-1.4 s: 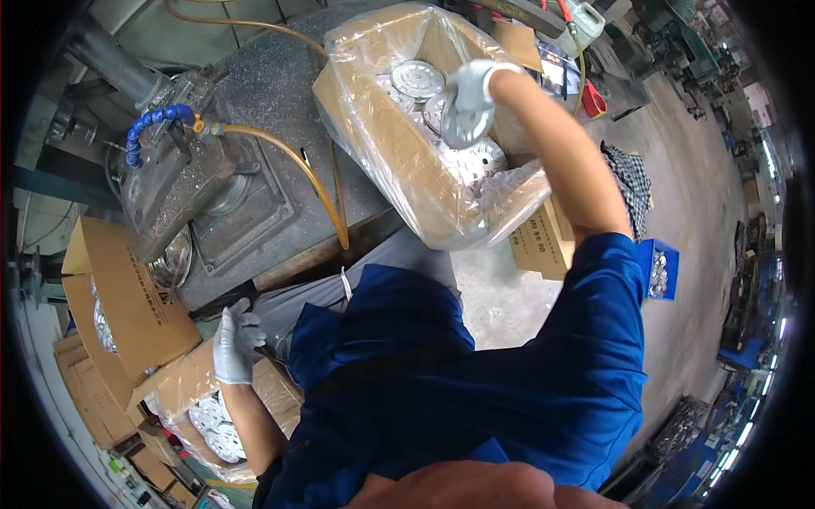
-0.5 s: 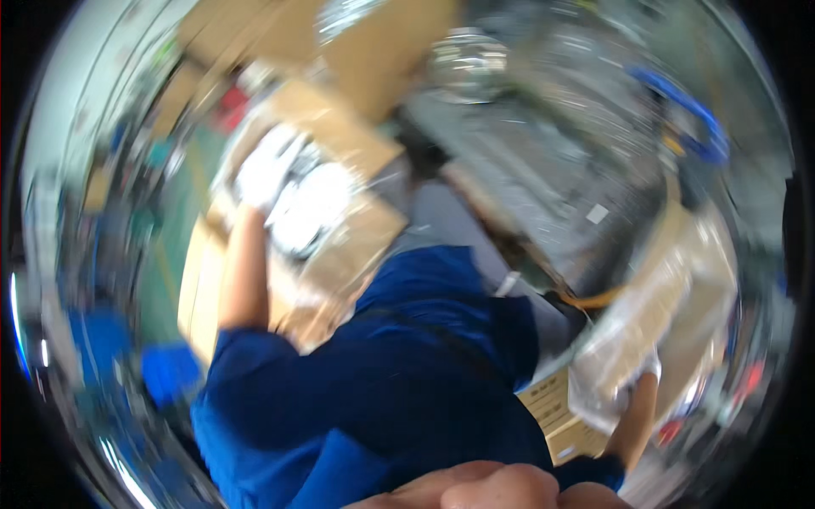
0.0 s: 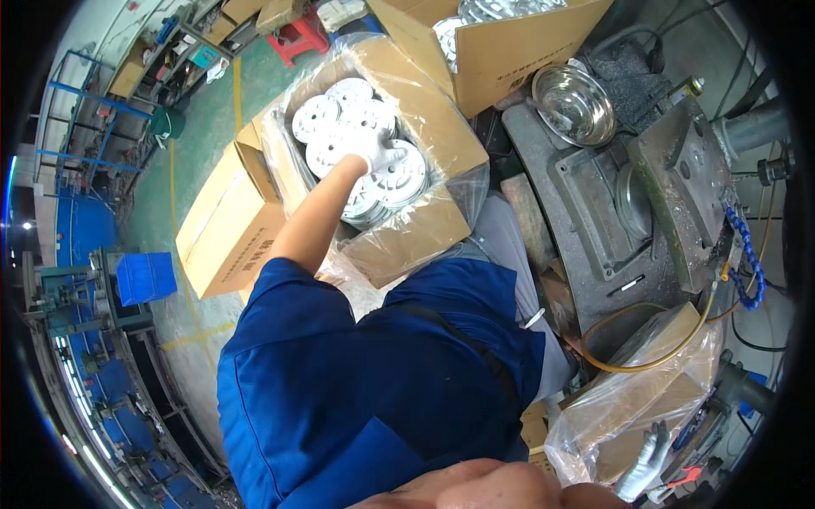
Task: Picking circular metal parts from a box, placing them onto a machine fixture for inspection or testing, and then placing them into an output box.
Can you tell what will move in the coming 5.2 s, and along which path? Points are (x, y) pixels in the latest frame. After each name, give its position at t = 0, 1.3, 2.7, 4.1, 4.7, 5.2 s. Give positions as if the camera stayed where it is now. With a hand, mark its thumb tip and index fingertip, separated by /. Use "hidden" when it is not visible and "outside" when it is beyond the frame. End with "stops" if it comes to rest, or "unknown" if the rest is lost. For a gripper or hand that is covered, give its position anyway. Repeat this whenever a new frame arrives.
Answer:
round silver metal disc: (367, 125) (639, 271) (691, 154) stops
left hand: (398, 144)/(379, 126) (637, 275)/(625, 209) (704, 144)/(667, 108) stops
right hand: (657, 436)/(667, 426) (620, 286)/(628, 267) (576, 353)/(575, 337) (568, 346)/(570, 330) (565, 348)/(569, 333) (561, 360)/(567, 345)

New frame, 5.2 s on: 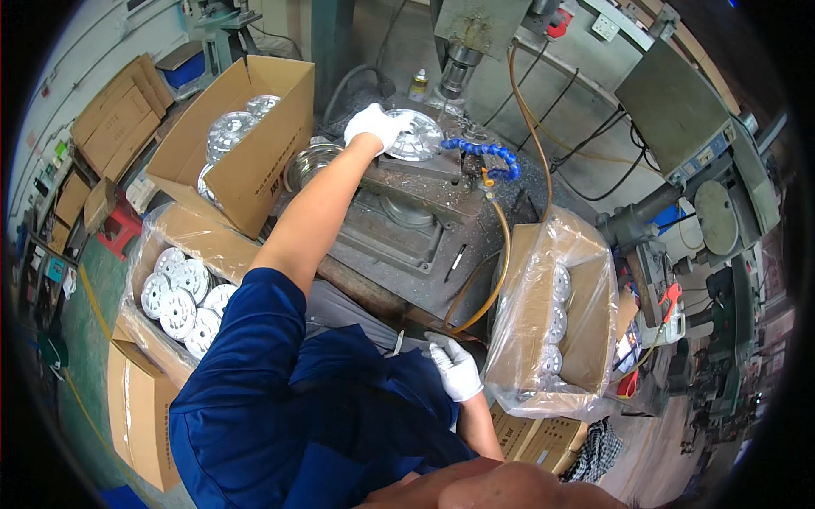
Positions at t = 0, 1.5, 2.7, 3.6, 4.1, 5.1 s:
round silver metal disc: (411, 135) (540, 276) hidden (559, 284) stops
round silver metal disc: (177, 313) (171, 305) (184, 324) (386, 262) (400, 140) (408, 135)
left hand: (413, 118)/(377, 116) (158, 281)/(140, 280) (177, 299)/(164, 288) (332, 243)/(322, 216) (405, 126)/(366, 115) (412, 121)/(377, 117)
right hand: (430, 350)/(428, 337) (549, 277)/(556, 276) (598, 288)/(596, 272) (421, 279)/(420, 255) (418, 314)/(410, 302) (435, 337)/(429, 329)

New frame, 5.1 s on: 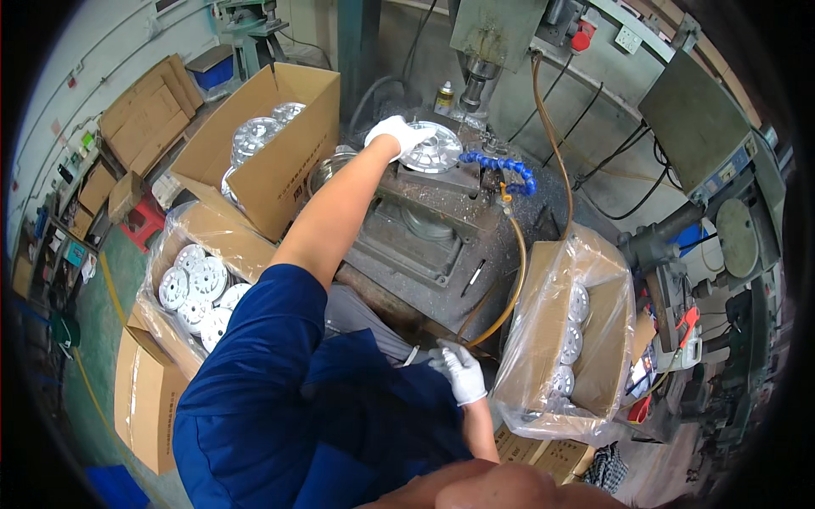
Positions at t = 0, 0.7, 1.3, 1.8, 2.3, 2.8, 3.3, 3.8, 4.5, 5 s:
round silver metal disc: (428, 148) (432, 149) (432, 148) (431, 148) (432, 143) (403, 307) (508, 340) (611, 338) (552, 333) (559, 336)
round silver metal disc: (195, 313) (195, 313) (195, 313) (195, 313) (195, 313) (195, 313) (197, 309) (201, 273) (181, 239) (243, 209)
left hand: (433, 133)/(400, 129) (435, 134)/(404, 132) (435, 134)/(404, 131) (433, 134)/(404, 130) (430, 120)/(402, 119) (389, 277)/(391, 270) (203, 278)/(185, 271) (194, 257)/(200, 266) (158, 225)/(165, 234) (198, 211)/(209, 203)
right hand: (446, 350)/(440, 342) (436, 351)/(432, 341) (431, 350)/(430, 337) (440, 353)/(439, 340) (445, 363)/(446, 349) (406, 324)/(397, 298) (515, 346)/(521, 331) (623, 329)/(626, 325) (552, 331)/(560, 326) (605, 308)/(603, 303)

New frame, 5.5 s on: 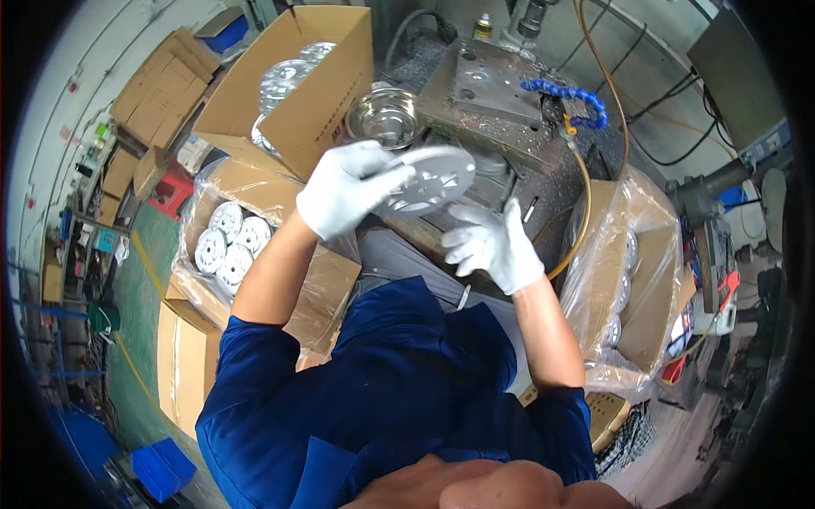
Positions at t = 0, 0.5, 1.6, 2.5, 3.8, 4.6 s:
round silver metal disc: (424, 181) (456, 195) (485, 77) stops
left hand: (402, 180)/(392, 178) (467, 191)/(444, 141) (497, 67)/(450, 57) (485, 62)/(448, 61) stops
right hand: (515, 198)/(451, 212) (475, 202)/(465, 188) (494, 303)/(488, 286) (497, 319)/(494, 303) (484, 313)/(484, 291) (490, 322)/(490, 301)

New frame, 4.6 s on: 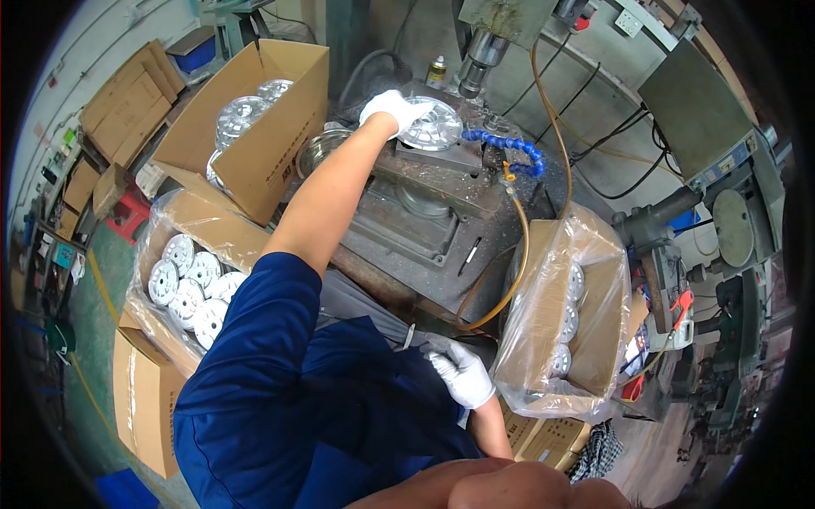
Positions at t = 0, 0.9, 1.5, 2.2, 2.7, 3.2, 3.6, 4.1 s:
round silver metal disc: (428, 125) (330, 270) (581, 348) hidden hidden hidden hidden hidden
round silver metal disc: (163, 282) hidden hidden hidden (154, 282) (156, 280) (146, 250) (378, 311)
left hand: (430, 109)/(399, 107) (351, 244)/(355, 252) (313, 224)/(317, 238) (218, 242)/(226, 233) (169, 273)/(152, 284) (146, 282)/(155, 275) (147, 265)/(152, 260) (338, 288)/(356, 247)
right hand: (432, 361)/(432, 340) (420, 343)/(437, 298) (577, 335)/(579, 330) (536, 346)/(543, 340) (586, 335)/(588, 334) (617, 314)/(619, 307) (584, 351)/(580, 335) (424, 283)/(392, 269)

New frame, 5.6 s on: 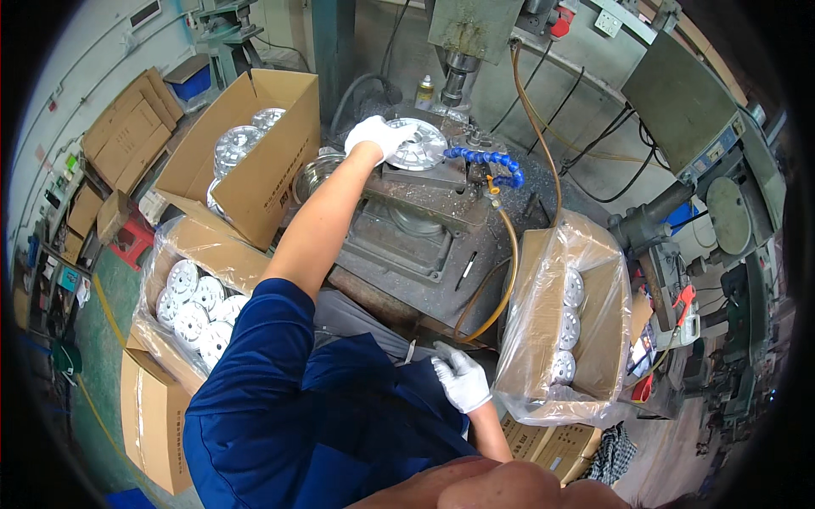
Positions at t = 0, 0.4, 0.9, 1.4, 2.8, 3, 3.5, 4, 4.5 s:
round silver metal disc: (413, 145) (411, 142) (413, 144) (414, 145) (415, 145) (414, 143) (326, 228) (552, 313) (567, 284)
left hand: (415, 128)/(381, 127) (415, 129)/(386, 125) (415, 130)/(387, 127) (417, 130)/(388, 128) (416, 130)/(388, 127) (416, 127)/(388, 125) (322, 204)/(350, 209) (386, 283)/(395, 303) (238, 245)/(251, 257)
right hand: (436, 362)/(441, 344) (433, 369)/(438, 352) (430, 364)/(433, 347) (421, 365)/(424, 348) (431, 363)/(434, 343) (433, 366)/(439, 346) (444, 362)/(461, 329) (583, 330)/(584, 316) (582, 289)/(572, 295)

